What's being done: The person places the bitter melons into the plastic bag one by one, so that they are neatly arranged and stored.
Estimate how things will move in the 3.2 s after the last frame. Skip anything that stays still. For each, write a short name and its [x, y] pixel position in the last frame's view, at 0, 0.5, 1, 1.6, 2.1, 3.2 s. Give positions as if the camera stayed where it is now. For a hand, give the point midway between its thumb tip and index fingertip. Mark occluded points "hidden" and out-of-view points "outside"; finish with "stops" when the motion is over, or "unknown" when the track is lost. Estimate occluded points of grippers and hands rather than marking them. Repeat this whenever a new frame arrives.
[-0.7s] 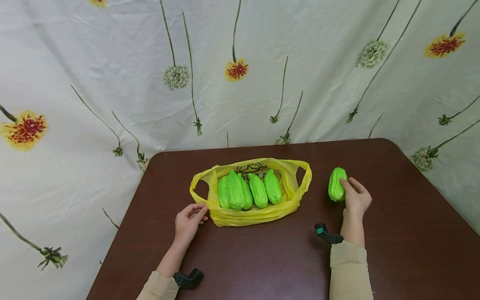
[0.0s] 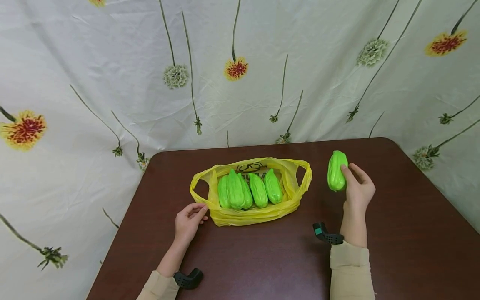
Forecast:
green bitter melon: [337, 171] [329, 165] [306, 165] [288, 170] [279, 176] [269, 183]
right hand: [335, 163] [327, 159] [304, 158] [284, 162] [274, 167] [263, 174]

